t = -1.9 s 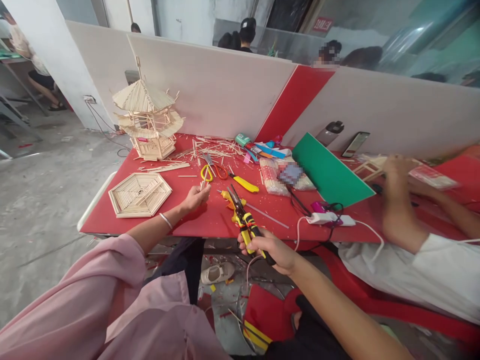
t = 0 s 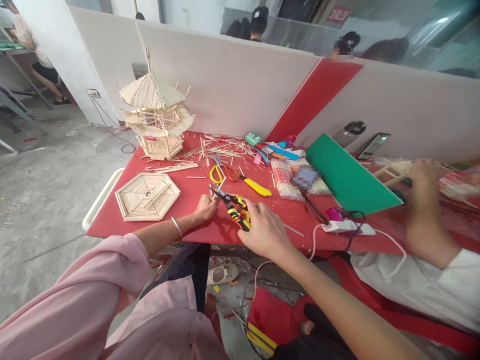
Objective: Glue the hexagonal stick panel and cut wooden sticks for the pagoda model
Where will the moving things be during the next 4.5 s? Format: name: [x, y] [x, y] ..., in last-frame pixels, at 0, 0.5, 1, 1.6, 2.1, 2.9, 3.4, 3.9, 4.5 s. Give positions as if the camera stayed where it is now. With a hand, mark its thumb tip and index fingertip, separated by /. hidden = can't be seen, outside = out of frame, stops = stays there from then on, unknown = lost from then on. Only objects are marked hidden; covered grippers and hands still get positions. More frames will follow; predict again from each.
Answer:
yellow and black snips: [235, 208] [234, 206] [250, 235] [252, 249] [248, 249] [234, 252] [237, 222] [242, 227] [248, 232]
thin wooden sticks: [217, 189] [216, 190] [231, 220] [233, 231] [219, 224] [211, 220] [183, 199] hidden hidden
left hand: [223, 193]/[209, 205] [224, 196]/[211, 207] [228, 212]/[220, 226] [233, 264]/[208, 264] [224, 255]/[196, 262] [217, 245]/[190, 253] [187, 200]/[172, 218] [150, 187]/[144, 195] [177, 171]/[177, 170]
right hand: [244, 226]/[246, 200] [246, 222]/[244, 198] [264, 248]/[249, 216] [267, 265]/[241, 228] [264, 271]/[239, 232] [252, 289]/[232, 265] [247, 246]/[245, 241] unknown

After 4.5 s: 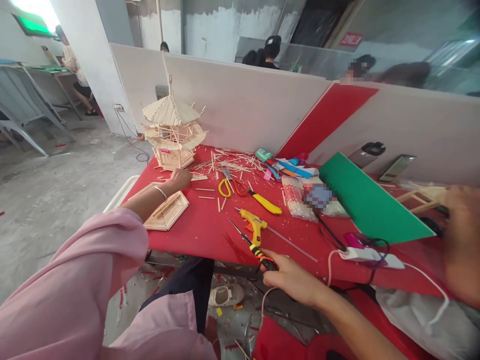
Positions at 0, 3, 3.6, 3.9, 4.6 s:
yellow and black snips: [256, 250] [254, 276] [255, 255] [257, 244] [237, 221]
thin wooden sticks: hidden hidden [214, 194] [217, 198] [220, 202]
right hand: [268, 278]/[254, 262] [275, 307]/[250, 269] [266, 283]/[256, 246] [264, 271]/[259, 237] [245, 242]/[247, 213]

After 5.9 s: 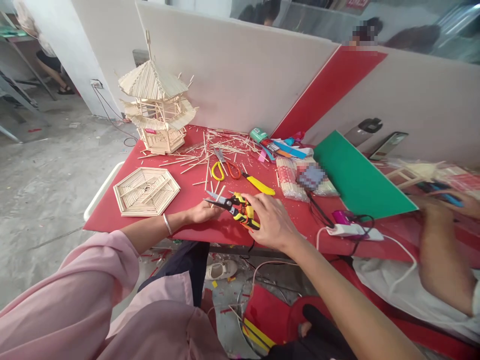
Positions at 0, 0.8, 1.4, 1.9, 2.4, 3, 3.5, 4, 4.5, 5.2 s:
yellow and black snips: [238, 208] [241, 217] [241, 218] [232, 212] [233, 209] [238, 209] [248, 213] [225, 222] [240, 232] [252, 220]
thin wooden sticks: [217, 195] [225, 205] [223, 205] [219, 191] [221, 190] [221, 185] [192, 193] hidden hidden hidden
left hand: [225, 207]/[213, 214] [229, 225]/[211, 227] [228, 220]/[218, 225] [223, 197]/[209, 209] [220, 193]/[210, 206] [215, 189]/[208, 201] [190, 193]/[182, 197] [156, 172]/[151, 180] [194, 161]/[192, 159] [212, 177]/[208, 183]
right hand: [250, 222]/[242, 195] [252, 232]/[240, 202] [251, 231]/[242, 205] [242, 230]/[241, 201] [241, 228]/[242, 202] [244, 232]/[242, 207] [250, 236]/[241, 222] [232, 238]/[229, 223] [251, 255]/[244, 224] [255, 246]/[250, 222]

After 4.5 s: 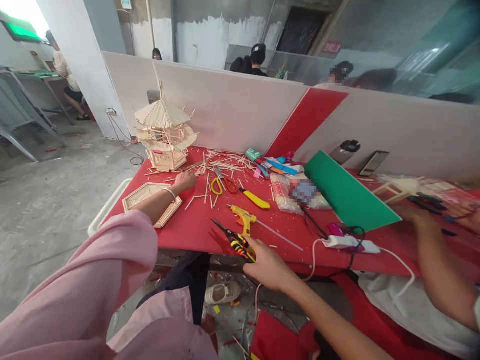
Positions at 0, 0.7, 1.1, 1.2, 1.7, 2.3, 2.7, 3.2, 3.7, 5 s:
yellow and black snips: [238, 243] [249, 232] [245, 236] [248, 241] [263, 249] [252, 240] [264, 226] [255, 230] [218, 235] [213, 232]
thin wooden sticks: hidden [209, 187] [224, 182] [238, 186] [228, 188] [211, 190] [214, 200] [210, 196] [198, 199] [235, 250]
left hand: [196, 178]/[194, 176] [211, 192]/[208, 198] [223, 188]/[227, 189] [231, 188]/[238, 189] [247, 188]/[249, 190] [224, 196]/[217, 205] [231, 207]/[230, 207] [223, 204]/[230, 205] [212, 211]/[228, 205] [248, 266]/[269, 257]
right hand: [248, 265]/[242, 237] [252, 256]/[247, 234] [250, 259]/[244, 244] [255, 264]/[246, 245] [273, 272]/[255, 243] [259, 267]/[249, 235] [262, 249]/[258, 222] [254, 250]/[251, 229] [214, 244]/[222, 223] [253, 264]/[251, 249]

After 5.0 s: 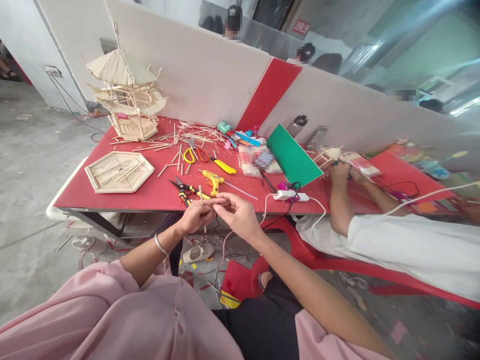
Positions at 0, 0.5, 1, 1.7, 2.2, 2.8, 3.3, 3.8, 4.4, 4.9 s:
left hand: [211, 209]/[229, 201] [211, 208]/[228, 200] [216, 211]/[229, 205] [211, 208]/[226, 203] [211, 207]/[227, 203] [215, 209]/[230, 204] [212, 207]/[226, 204] [209, 202]/[221, 201] [211, 202]/[219, 207] [213, 205]/[211, 212]
right hand: [215, 206]/[215, 198] [215, 205]/[214, 197] [211, 202]/[214, 202] [213, 207]/[211, 200] [212, 206]/[212, 200] [214, 207]/[213, 199] [211, 207]/[211, 201] [208, 202]/[207, 200] [210, 203]/[206, 201] [210, 202]/[203, 203]

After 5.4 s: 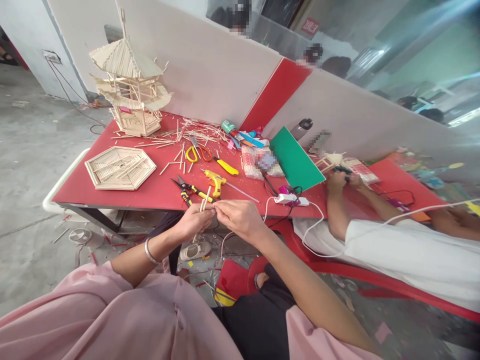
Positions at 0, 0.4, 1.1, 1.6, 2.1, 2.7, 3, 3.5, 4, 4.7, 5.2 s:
right hand: [218, 210]/[209, 210] [218, 210]/[211, 212] [218, 209]/[211, 212] [217, 210]/[209, 211] [217, 209]/[208, 208] [215, 209]/[206, 208] [214, 208]/[207, 205] [215, 207]/[207, 204] [213, 208]/[206, 205] [216, 197]/[213, 206] [213, 209]/[212, 205]

